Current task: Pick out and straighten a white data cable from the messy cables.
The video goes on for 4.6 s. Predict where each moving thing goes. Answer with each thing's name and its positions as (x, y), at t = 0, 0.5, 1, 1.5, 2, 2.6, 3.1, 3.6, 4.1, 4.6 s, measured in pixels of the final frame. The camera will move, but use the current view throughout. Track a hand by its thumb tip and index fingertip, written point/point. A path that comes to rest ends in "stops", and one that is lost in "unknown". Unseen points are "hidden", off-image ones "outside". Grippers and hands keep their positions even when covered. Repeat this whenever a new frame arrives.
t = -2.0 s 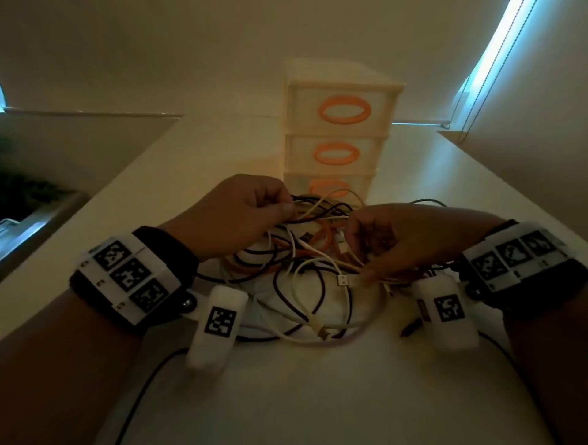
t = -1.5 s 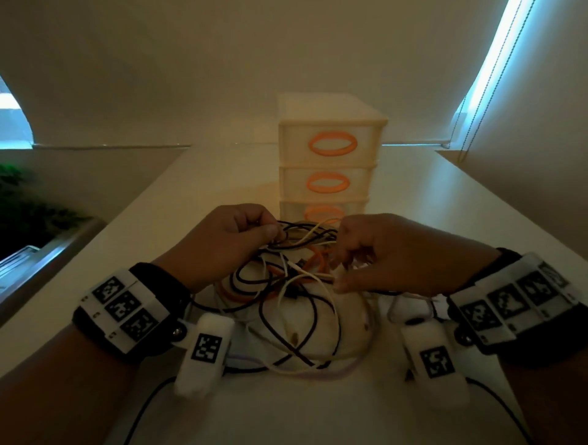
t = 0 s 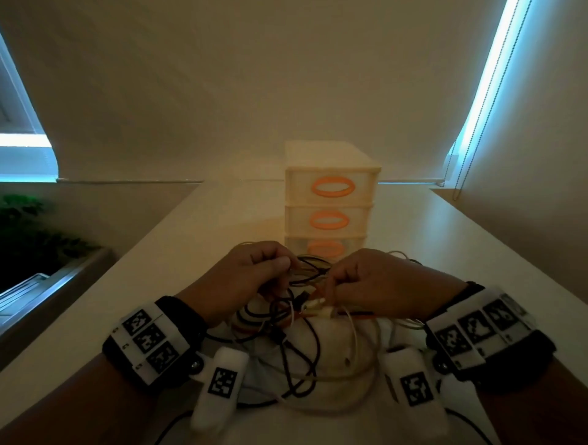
white USB data cable: (317, 306) (307, 245) (288, 238) (277, 246) (259, 248) (253, 247) (256, 257) (289, 252) (273, 216) (238, 230)
tangle of black, white and orange cables: (305, 326) (292, 315) stops
left hand: (283, 258)/(296, 271) (287, 245)/(303, 266) (301, 233)/(311, 256) (273, 220)/(303, 240) (239, 199)/(284, 209) (187, 184)/(218, 181) (206, 174)/(227, 190) (275, 223)/(300, 267) (232, 196)/(274, 193) (188, 176)/(233, 163)
right hand: (324, 294)/(328, 312) (318, 247)/(314, 257) (282, 238)/(285, 247) (280, 253)/(281, 228) (278, 270)/(270, 286) (291, 268)/(292, 280) (298, 252)/(303, 260) (297, 244)/(300, 249) (302, 256)/(292, 241) (338, 251)/(328, 248)

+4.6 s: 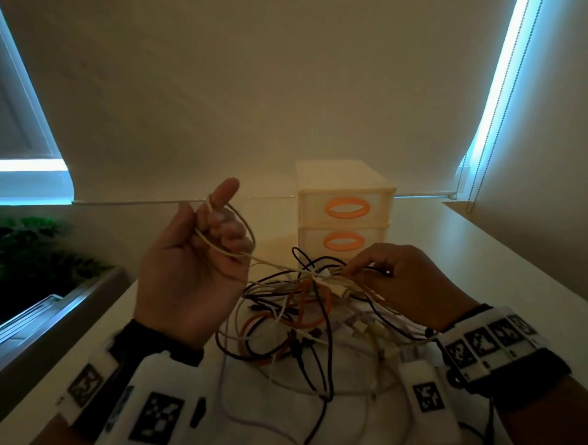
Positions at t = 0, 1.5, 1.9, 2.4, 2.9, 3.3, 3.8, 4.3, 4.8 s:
white USB data cable: (253, 257) (282, 290) (292, 256) (261, 259) (259, 272) (280, 289) (290, 263) (273, 249) (271, 256)
left hand: (202, 205)/(248, 190) (280, 242)/(313, 294) (276, 238)/(290, 260) (226, 215)/(275, 204) (218, 212)/(256, 205) (277, 247)/(322, 294) (273, 235)/(293, 274) (233, 222)/(279, 217) (238, 216)/(279, 210)
right hand: (354, 276)/(344, 273) (311, 275)/(324, 277) (307, 272)/(302, 248) (301, 288)/(303, 300) (305, 292)/(318, 313) (319, 265)/(320, 277) (306, 281)/(304, 287) (304, 289)/(290, 284) (311, 302)/(297, 293)

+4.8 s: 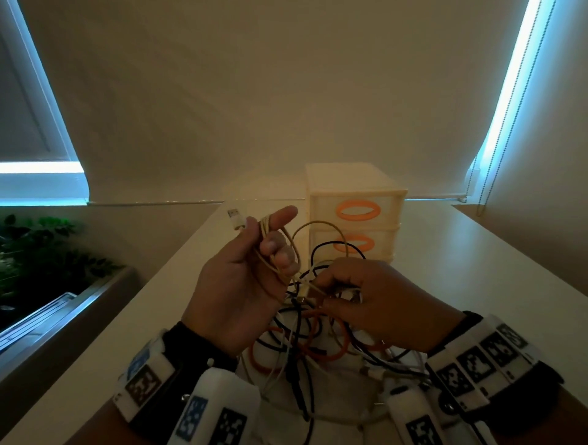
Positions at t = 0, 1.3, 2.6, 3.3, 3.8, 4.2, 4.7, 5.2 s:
white USB data cable: (285, 257) (304, 230) (286, 227) (287, 241) (310, 273) (326, 261) (316, 236) (287, 226)
tangle of black, white and orange cables: (322, 335) (342, 334) (333, 350) (333, 350) (333, 350) (333, 350) (349, 328) (341, 329)
left hand: (253, 218)/(293, 211) (278, 194)/(310, 185) (246, 181)/(281, 172) (266, 195)/(297, 182) (324, 239)/(354, 275) (327, 258)/(315, 292) (312, 232)/(310, 252) (256, 189)/(288, 187)
right hand: (323, 302)/(310, 293) (379, 286)/(367, 266) (334, 269)/(339, 277) (313, 282)/(308, 302) (338, 264)/(340, 262) (336, 272)/(330, 245) (348, 280)/(340, 263) (339, 303)/(344, 300)

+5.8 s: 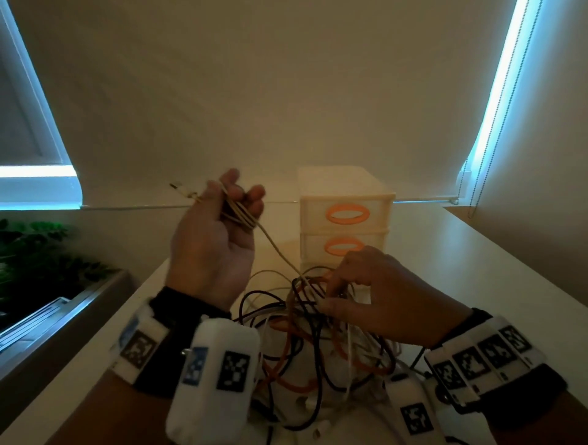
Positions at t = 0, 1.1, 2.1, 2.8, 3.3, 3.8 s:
white USB data cable: (250, 220) (294, 237) hidden hidden hidden (294, 282)
tangle of black, white and orange cables: (317, 339) (314, 358) stops
left hand: (214, 180)/(240, 171) (267, 202)/(306, 193) unknown
right hand: (322, 307)/(330, 300) (339, 246)/(331, 255) unknown

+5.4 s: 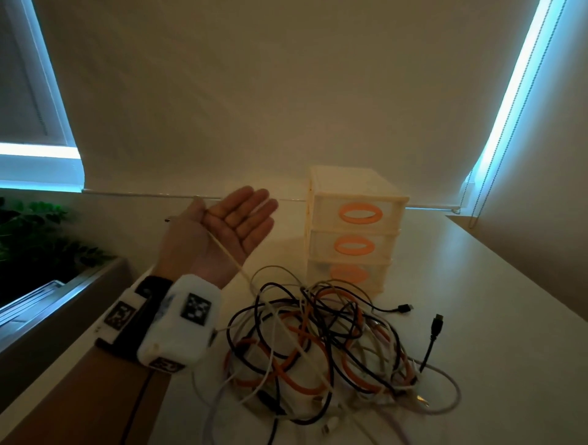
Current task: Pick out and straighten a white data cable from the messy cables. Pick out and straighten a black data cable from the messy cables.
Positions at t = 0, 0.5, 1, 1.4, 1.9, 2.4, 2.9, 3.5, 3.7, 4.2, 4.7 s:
white USB data cable: hidden hidden hidden (286, 328) (286, 331) (290, 327) (290, 328) (292, 328) (293, 327) (293, 324) (303, 319)
black USB data cable: (326, 323) (326, 323) (326, 323) (326, 323) (326, 323) (323, 319) (336, 330) (348, 311) (343, 317) (348, 347) (332, 263)

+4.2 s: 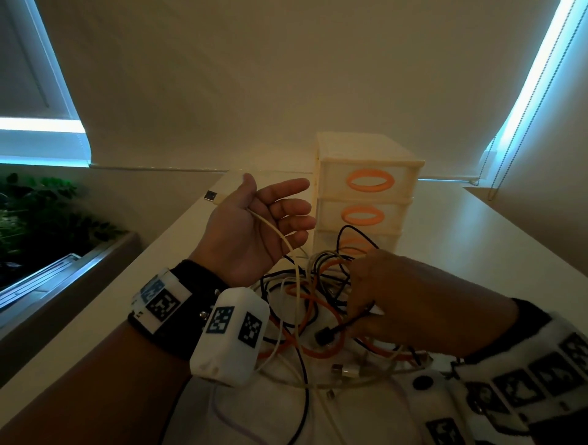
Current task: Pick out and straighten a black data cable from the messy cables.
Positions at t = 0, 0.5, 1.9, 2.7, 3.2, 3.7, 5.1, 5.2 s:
white USB data cable: (298, 294) (308, 289) (282, 273) (302, 275) (291, 282) (313, 287) (304, 287) (306, 289)
black USB data cable: (354, 317) (338, 231) (312, 244) (303, 241) (300, 237) (334, 238) (331, 269) (327, 260)
left hand: (249, 175)/(307, 188) (271, 179)/(323, 198) (273, 176)/(297, 185) (283, 192)/(326, 199) (273, 184)/(314, 184) (329, 215)/(367, 246) (344, 240)/(365, 278) (339, 234)/(358, 267)
right hand: (340, 324)/(340, 321) (341, 218)/(321, 220) (364, 229)/(365, 249) (309, 256)/(322, 277) (343, 242)/(339, 259) (365, 196)/(354, 213) (362, 216)/(378, 230) (357, 211)/(364, 227)

